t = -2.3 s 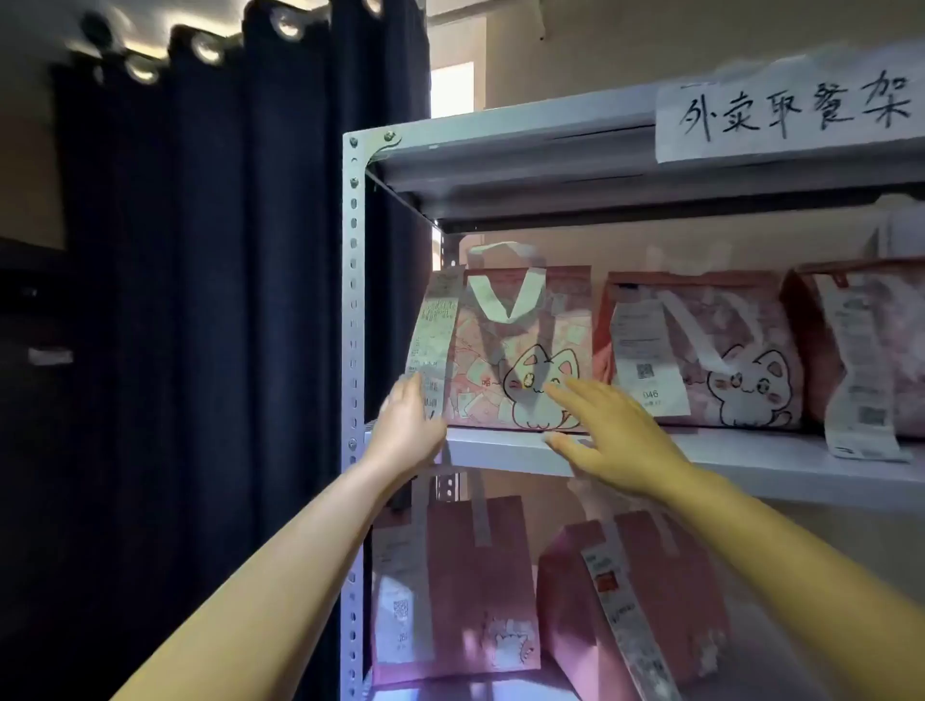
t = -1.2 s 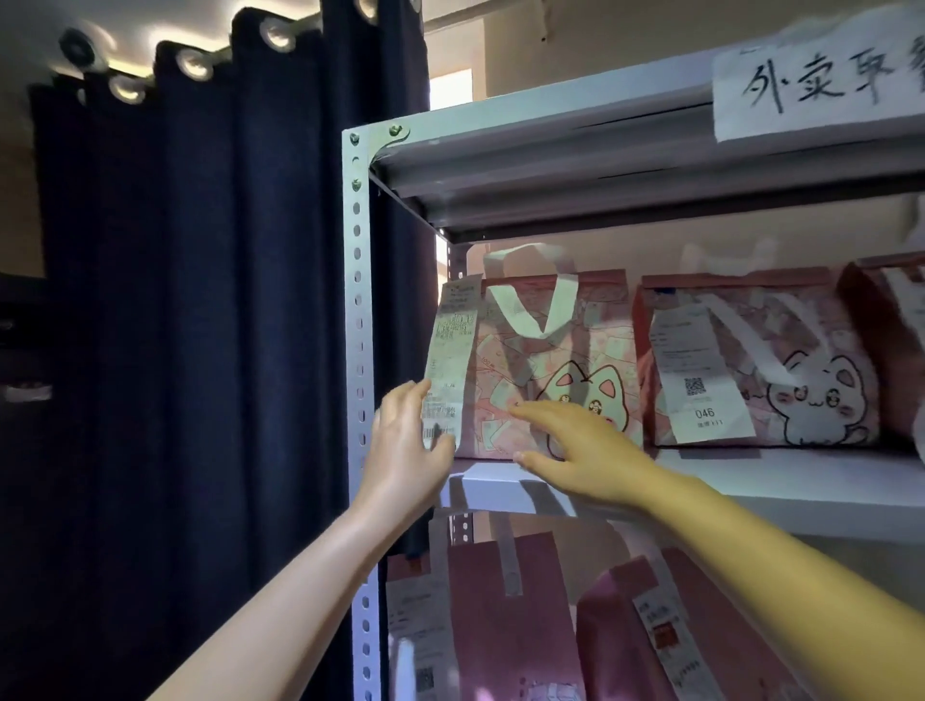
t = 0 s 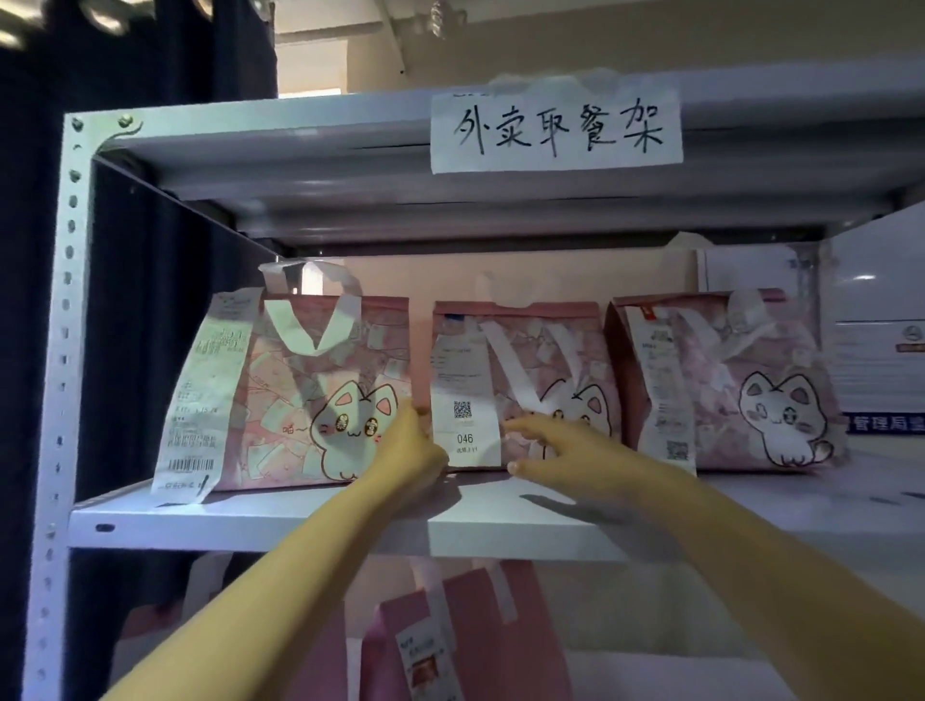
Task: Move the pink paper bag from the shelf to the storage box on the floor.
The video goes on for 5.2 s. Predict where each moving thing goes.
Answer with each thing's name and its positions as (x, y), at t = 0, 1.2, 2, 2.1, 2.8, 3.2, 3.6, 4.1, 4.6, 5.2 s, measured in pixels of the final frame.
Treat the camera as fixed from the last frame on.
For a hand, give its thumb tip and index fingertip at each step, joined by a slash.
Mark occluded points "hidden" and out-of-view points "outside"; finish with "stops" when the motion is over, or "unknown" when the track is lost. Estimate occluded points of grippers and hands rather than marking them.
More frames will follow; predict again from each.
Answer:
left hand: (436, 456)/(433, 413) (644, 457)/(636, 458) (653, 490)/(649, 466) (654, 488)/(650, 463) (660, 496)/(663, 475) (661, 501)/(655, 471) (623, 467)/(613, 410) outside/(425, 655) outside outside
right hand: (511, 463)/(501, 422) (750, 449)/(729, 411) (701, 471)/(679, 436) (702, 474)/(676, 439) (701, 447)/(683, 386) (699, 448)/(685, 385) (678, 456)/(675, 400) (485, 699)/(468, 655) outside outside

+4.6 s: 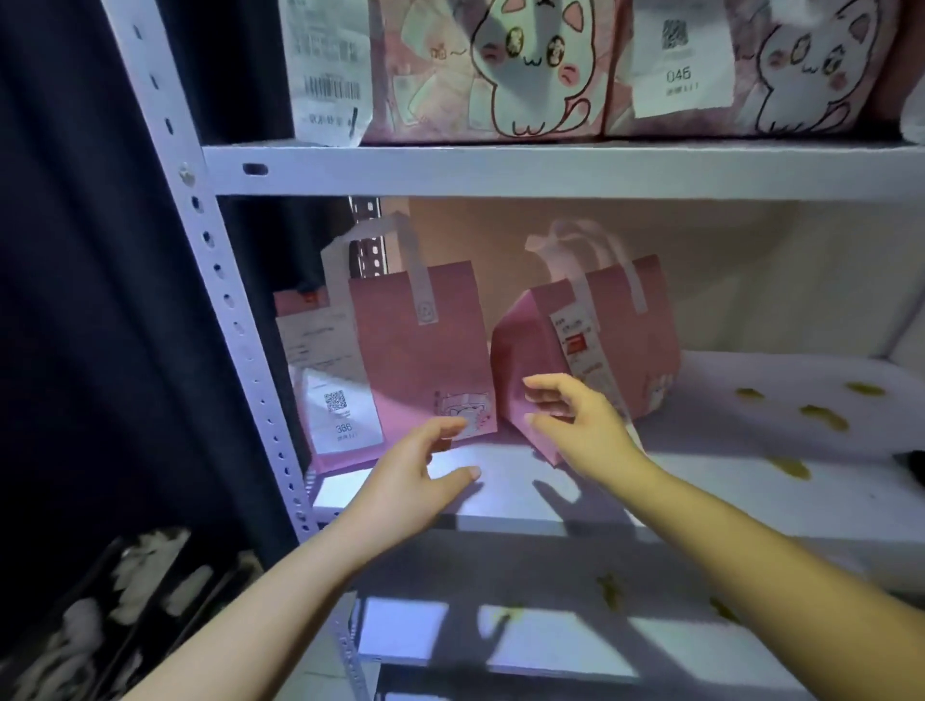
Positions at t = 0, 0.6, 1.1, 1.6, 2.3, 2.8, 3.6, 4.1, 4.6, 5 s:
pink paper bag with white handles and long receipt: (596, 347) (596, 347) (596, 347) (596, 347) (596, 347) (596, 347) (591, 356) (598, 366) (660, 504) outside
left hand: (478, 467)/(474, 420) (387, 486)/(340, 439) (347, 482)/(322, 430) (340, 474)/(335, 450) (480, 447)/(481, 436) (595, 443)/(599, 426) (558, 382)/(542, 369) (571, 355)/(552, 325) (612, 500)/(584, 436) outside
right hand: (527, 419)/(521, 384) (372, 414)/(382, 391) (379, 439)/(378, 420) (379, 454)/(373, 435) (578, 408)/(576, 392) (619, 423)/(608, 399) (679, 316)/(682, 291) (687, 326)/(691, 283) (833, 458)/(834, 397) outside

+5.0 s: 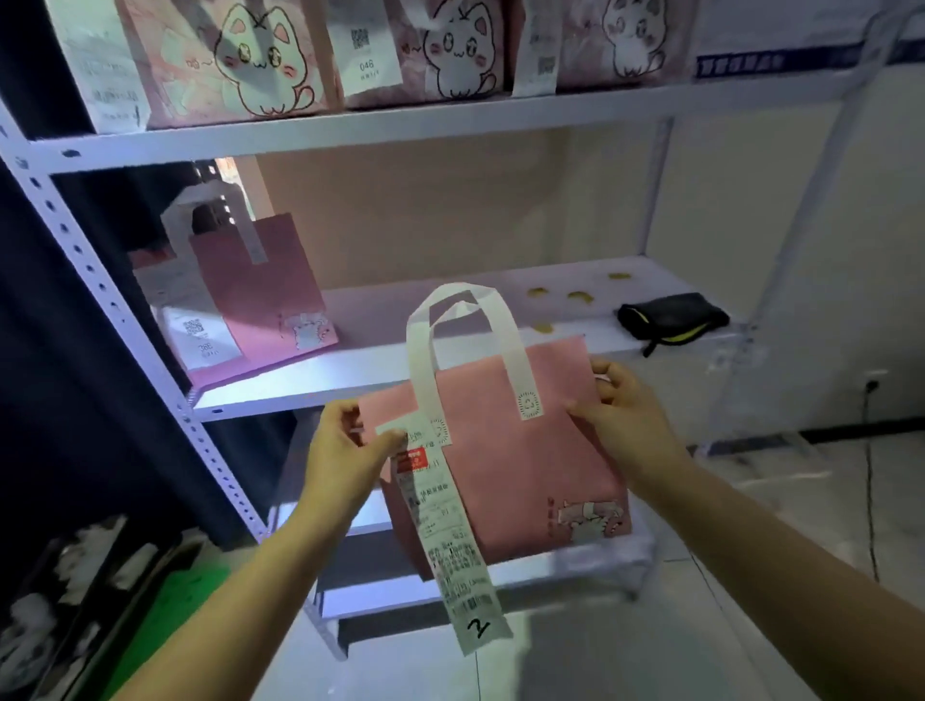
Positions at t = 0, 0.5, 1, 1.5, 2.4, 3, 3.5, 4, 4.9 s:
pink paper bag with white handles and long receipt: (494, 455) (820, 539) outside outside (857, 386) (807, 406) (759, 439) (733, 487) (737, 491)
left hand: (403, 429)/(377, 407) (774, 464)/(756, 450) outside outside (878, 315)/(874, 313) (817, 337)/(813, 337) (761, 395)/(762, 383) (734, 446)/(733, 435) (815, 315)/(796, 311)
right hand: (564, 398)/(566, 373) outside outside outside (912, 311)/(918, 313) (843, 337)/(835, 339) (789, 385)/(781, 379) (768, 443)/(758, 436) (833, 327)/(817, 316)

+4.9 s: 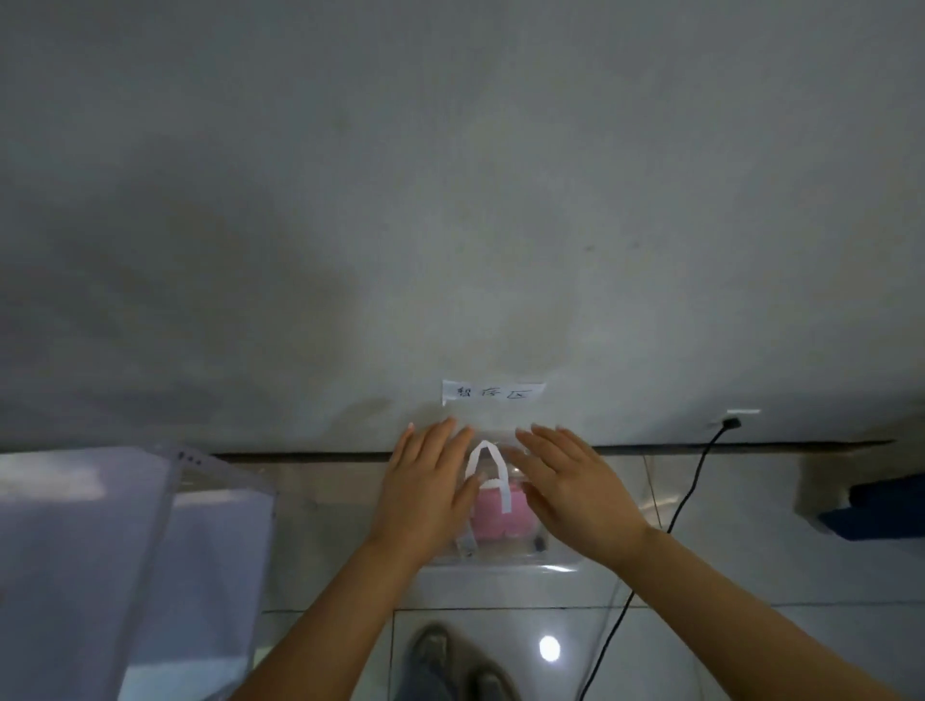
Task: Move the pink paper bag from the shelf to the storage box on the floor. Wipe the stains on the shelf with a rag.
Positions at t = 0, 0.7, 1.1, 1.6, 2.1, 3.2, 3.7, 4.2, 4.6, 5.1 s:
left hand: (478, 471)/(467, 431) outside unknown
right hand: (527, 489)/(510, 452) outside unknown

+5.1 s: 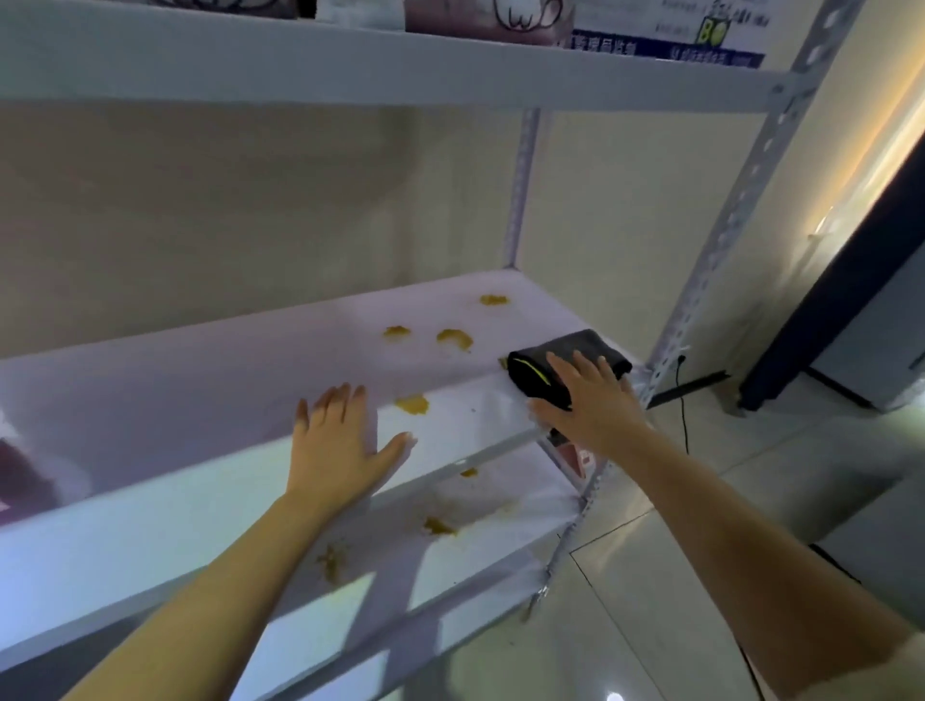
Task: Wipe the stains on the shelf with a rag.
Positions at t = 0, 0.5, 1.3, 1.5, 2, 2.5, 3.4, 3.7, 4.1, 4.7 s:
dark gray rag with yellow trim: (567, 366) (564, 349) (543, 389) (518, 392) (419, 411) (517, 393) (533, 341) (538, 341) (528, 306) (478, 322)
left hand: (409, 434)/(359, 392) (407, 425)/(347, 391) (402, 423)/(344, 392) (404, 422)/(346, 391) (347, 423)/(307, 395) (341, 423)/(305, 395) (407, 391)/(351, 367) (397, 393)/(344, 378) (406, 398)/(345, 382) (401, 394)/(346, 387)
right hand: (532, 399)/(553, 352) (529, 367)/(528, 342) (511, 395)/(529, 362) (492, 395)/(494, 358) (380, 431)/(370, 385) (476, 396)/(479, 367) (505, 345)/(503, 312) (518, 352)/(517, 316) (507, 311)/(514, 284) (468, 332)/(451, 304)

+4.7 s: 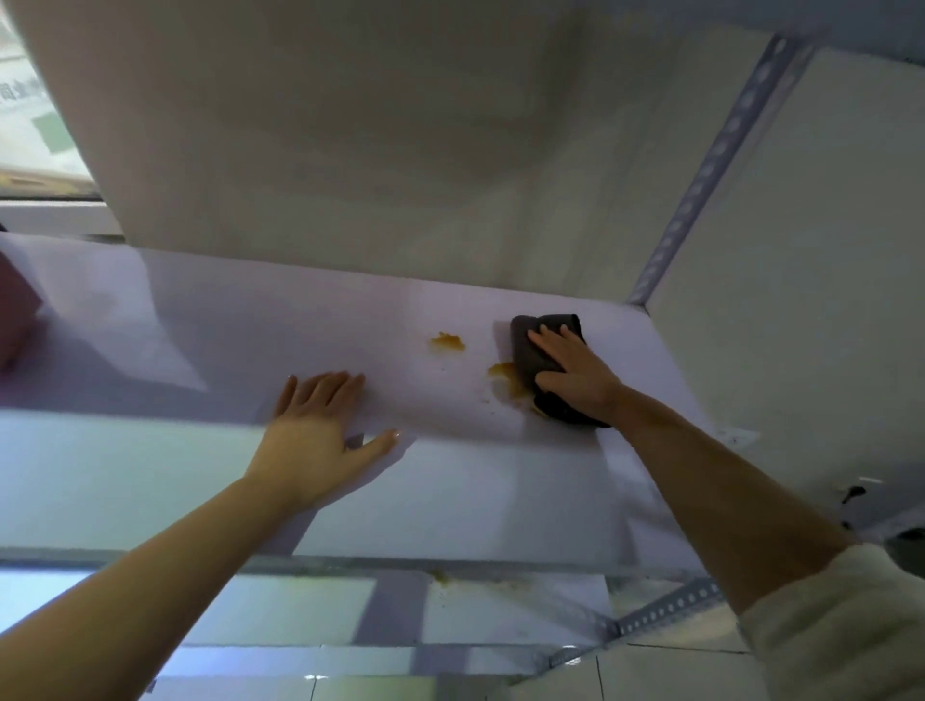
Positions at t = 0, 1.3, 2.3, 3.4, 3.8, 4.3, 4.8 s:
dark gray rag with yellow trim: (555, 367) (427, 339) (392, 377) (389, 455) (400, 447) (370, 380) (380, 326)
left hand: (395, 431)/(355, 389) (335, 400)/(305, 360) (222, 403)/(226, 354) (334, 416)/(363, 369) (337, 394)/(351, 396) (345, 330)/(360, 293) (291, 299)/(316, 297)
right hand: (532, 378)/(531, 332) (421, 359)/(399, 316) (358, 387)/(375, 332) (392, 470)/(416, 403) (407, 442)/(438, 422) (368, 336)/(388, 302) (444, 314)/(437, 255)

